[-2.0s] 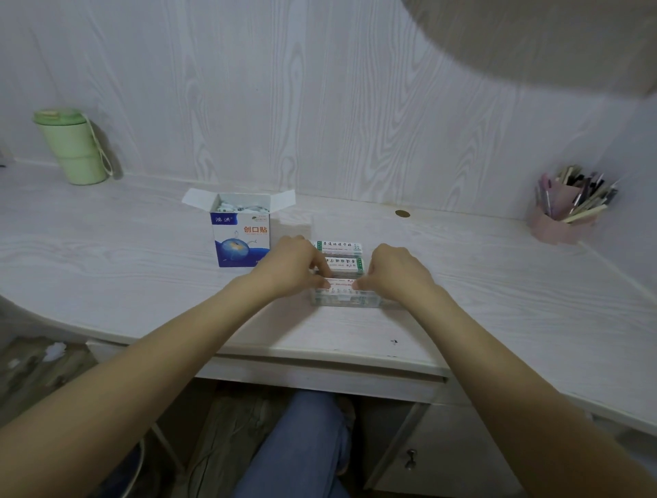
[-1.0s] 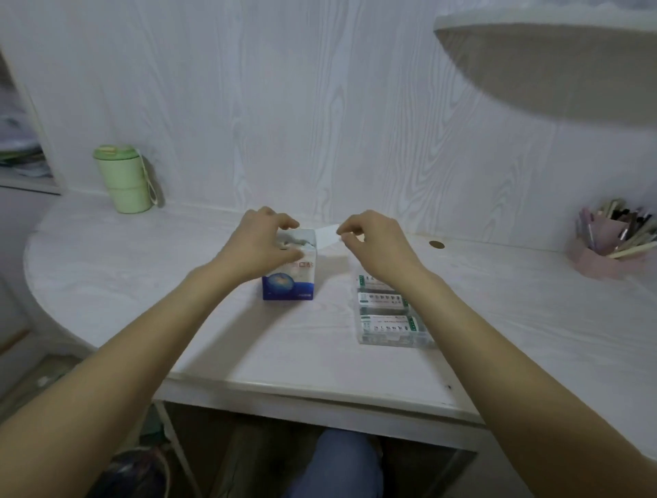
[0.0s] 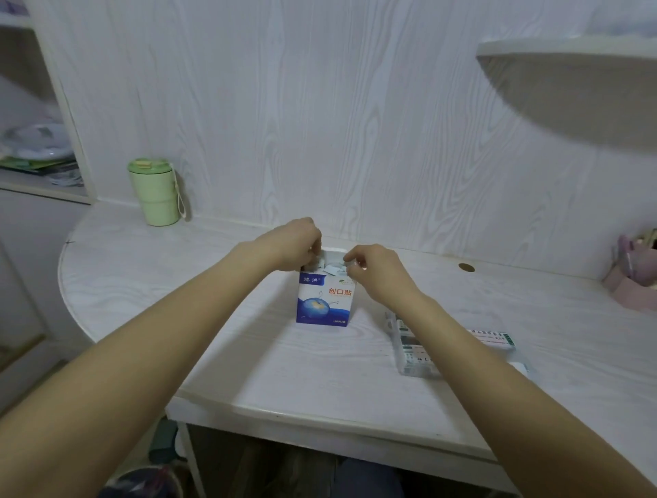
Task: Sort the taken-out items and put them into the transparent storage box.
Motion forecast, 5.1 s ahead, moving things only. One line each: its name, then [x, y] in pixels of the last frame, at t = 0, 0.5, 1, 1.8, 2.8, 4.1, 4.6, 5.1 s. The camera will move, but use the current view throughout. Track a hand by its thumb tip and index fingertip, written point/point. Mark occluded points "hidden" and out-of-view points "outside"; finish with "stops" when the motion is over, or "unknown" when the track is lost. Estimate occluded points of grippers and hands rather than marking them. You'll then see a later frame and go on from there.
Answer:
bunch of wrapped bandages: [319, 264] [323, 242] [392, 241] [390, 257] [408, 275] [385, 244] [394, 246] [398, 251]
white and green wrapped bandage: hidden hidden hidden hidden [424, 296] [431, 302] [418, 307] [417, 309]
left hand: [314, 253]/[314, 251] [318, 224]/[324, 217] [388, 242]/[394, 257] [388, 268]/[397, 271] [415, 281]/[423, 287] [386, 251]/[390, 243] [395, 255]/[400, 248] [399, 261]/[406, 254]
right hand: [350, 263]/[345, 255] [320, 243]/[330, 250] [392, 237]/[393, 232] [440, 305]/[446, 302] [423, 286]/[426, 286] [435, 295]/[431, 281] [418, 303]/[416, 300] [408, 304]/[408, 301]

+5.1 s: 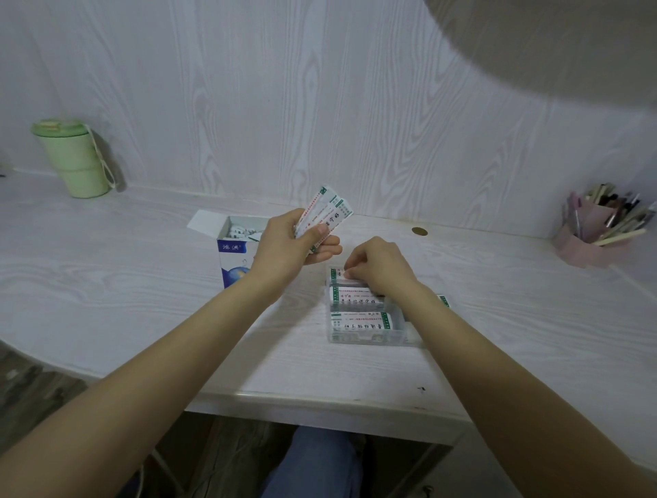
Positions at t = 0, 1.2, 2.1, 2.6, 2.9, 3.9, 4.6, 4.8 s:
bunch of wrapped bandages: [321, 214] [317, 212] [314, 212] [328, 216] [349, 222] [391, 234] [411, 243] [384, 230]
white and green wrapped bandage: hidden [361, 246] [350, 274] [355, 274] stops
white and green wrapped bandage: hidden hidden [330, 230] [340, 239] [387, 248] [423, 327] [431, 330] [431, 330]
white and green wrapped bandage: hidden hidden hidden hidden hidden hidden [414, 273] [418, 256]
left hand: [324, 225]/[330, 216] [319, 221]/[324, 212] [316, 218]/[322, 208] [333, 225]/[338, 218] [353, 230]/[359, 226] [394, 244]/[398, 236] [412, 251]/[423, 256] [380, 235]/[387, 243]
right hand: [345, 271]/[345, 267] [366, 243]/[370, 230] [353, 272]/[354, 271] [354, 230]/[349, 234] [408, 233]/[403, 245] [432, 321]/[431, 314] [425, 261]/[431, 251] [433, 249]/[435, 247]

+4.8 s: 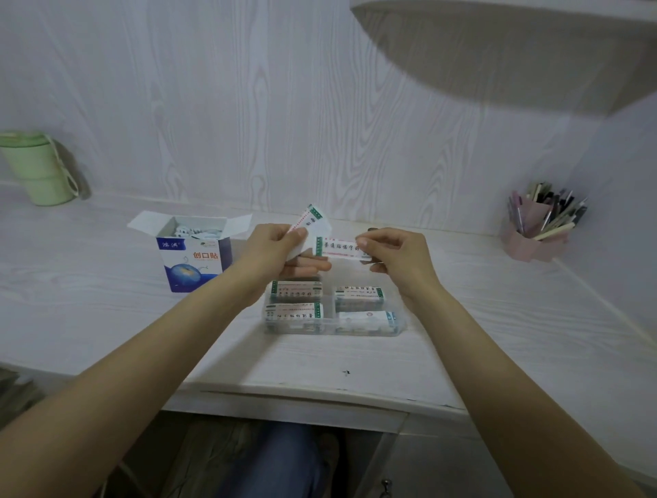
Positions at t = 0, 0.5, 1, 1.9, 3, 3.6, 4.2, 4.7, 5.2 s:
bunch of wrapped bandages: [310, 225] [311, 217] [315, 219] [330, 225] [321, 216] [313, 215] [314, 213] [322, 217] [334, 222]
white and green wrapped bandage: [343, 249] [353, 280] [348, 280] hidden hidden hidden hidden hidden hidden
white and green wrapped bandage: hidden hidden hidden [337, 244] [349, 282] hidden hidden hidden hidden
white and green wrapped bandage: hidden hidden hidden hidden hidden [351, 245] [351, 281] hidden hidden
left hand: [305, 229]/[315, 237] [306, 219]/[311, 222] [311, 218]/[318, 223] [332, 232]/[341, 233] [322, 222]/[327, 222] [313, 218]/[324, 230] [313, 216]/[323, 228] [321, 219]/[331, 232] [332, 228]/[342, 234]
right hand: [357, 242]/[357, 240] [361, 271]/[362, 271] [340, 256]/[359, 284] [349, 237]/[350, 235] [352, 270]/[349, 280] [366, 240]/[363, 241] [357, 265]/[363, 276] [339, 256]/[366, 283] [356, 230]/[357, 228]

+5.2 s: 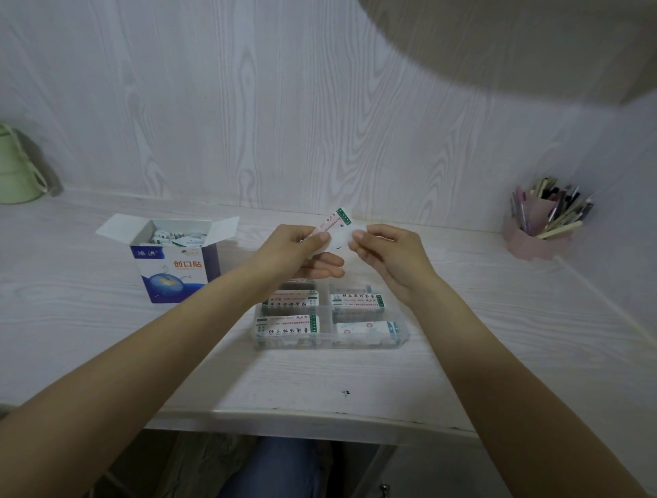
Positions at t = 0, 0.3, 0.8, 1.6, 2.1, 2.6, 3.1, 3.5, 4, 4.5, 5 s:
bunch of wrapped bandages: [331, 226] [319, 218] [318, 220] [350, 252] hidden hidden hidden hidden hidden hidden hidden
bunch of wrapped bandages: hidden hidden hidden hidden hidden hidden hidden hidden hidden [185, 232] [188, 210]
white and green wrapped bandage: [341, 239] [350, 243] [346, 285] hidden hidden hidden hidden hidden hidden hidden hidden
left hand: [328, 233]/[340, 239] [314, 222]/[328, 233] [311, 222]/[326, 237] [325, 242]/[329, 247] [337, 229]/[335, 259] [337, 229]/[335, 261] [319, 254]/[320, 251] [174, 214]/[184, 202] [176, 262]/[181, 219] [178, 260]/[179, 230] [182, 209]/[191, 198]
right hand: [354, 234]/[356, 232] [364, 236]/[363, 237] [352, 275]/[364, 293] [364, 239]/[363, 238] [356, 271]/[363, 282] [340, 268]/[367, 290] [347, 262]/[363, 281] [231, 207]/[226, 206] [204, 235]/[204, 231] [192, 217]/[196, 219] [192, 184]/[194, 191]

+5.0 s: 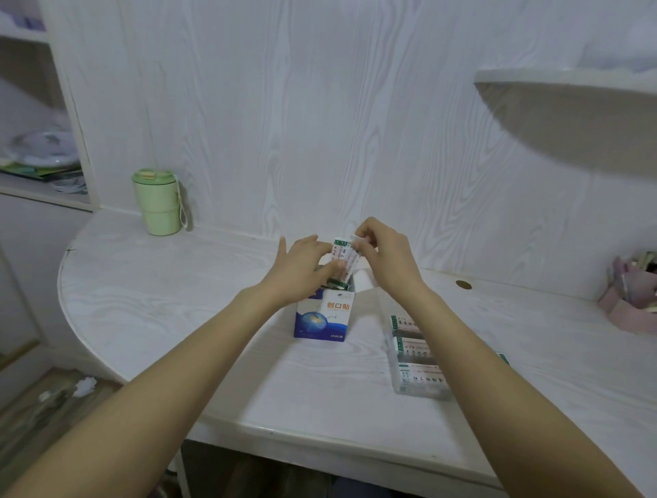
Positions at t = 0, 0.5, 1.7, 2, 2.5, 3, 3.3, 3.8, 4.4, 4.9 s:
bunch of wrapped bandages: [344, 259] [383, 235] [477, 293] [476, 288] [458, 279] [456, 282] [455, 284] [455, 283] [478, 292] [473, 308]
white and green wrapped bandage: hidden hidden [481, 312] [493, 310] [489, 323] [463, 339] [460, 339] [470, 339] hidden hidden
white and green wrapped bandage: hidden hidden hidden hidden hidden hidden hidden hidden [489, 306] [506, 373]
white and green wrapped bandage: hidden hidden hidden hidden hidden hidden hidden hidden [498, 293] [486, 313]
left hand: [340, 258]/[339, 248] [381, 237]/[382, 248] [482, 306]/[478, 298] [479, 310]/[474, 299] [457, 297]/[455, 288] [456, 300]/[453, 292] [455, 301]/[451, 293] [456, 300]/[452, 292] [470, 296]/[477, 301] [462, 308]/[458, 307]
right hand: [354, 239]/[356, 244] [384, 234]/[388, 232] [489, 304]/[490, 301] [500, 305]/[515, 302] [500, 318]/[504, 317] [474, 333]/[474, 330] [483, 330]/[473, 325] [460, 319]/[470, 335] [506, 308]/[508, 307] [520, 368]/[527, 363]

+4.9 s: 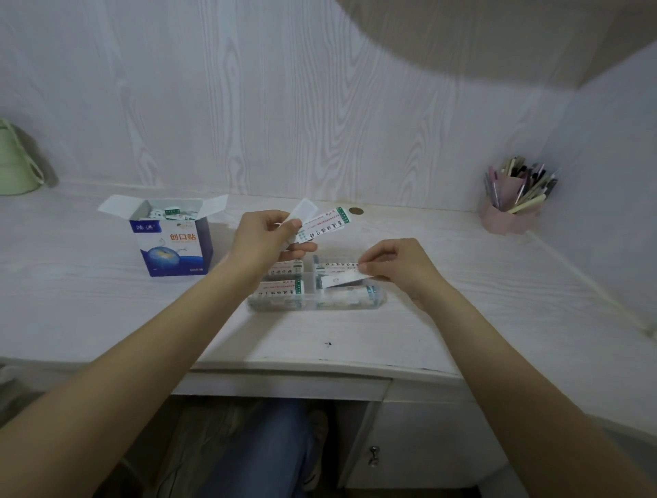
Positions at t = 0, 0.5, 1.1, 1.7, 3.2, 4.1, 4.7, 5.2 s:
bunch of wrapped bandages: [311, 221] [314, 225] [318, 225] [319, 223] [324, 228] [325, 227] [317, 224] [305, 206]
white and green wrapped bandage: [346, 277] [340, 294] [342, 296] stops
white and green wrapped bandage: [323, 224] [326, 227] [331, 230] [334, 229] [339, 234] [339, 234] [334, 230] [338, 222]
left hand: [297, 221]/[300, 222] [299, 222]/[306, 228] [305, 224]/[312, 231] [307, 222]/[312, 228] [310, 227]/[315, 237] [311, 226]/[317, 234] [308, 224]/[312, 231] [305, 216]/[308, 216]
right hand: [360, 271]/[362, 265] [355, 283]/[349, 280] [355, 283]/[367, 265] [358, 281]/[366, 270] [356, 273]/[361, 276] [353, 284]/[362, 274] [339, 241]/[336, 225] [340, 217]/[341, 213]

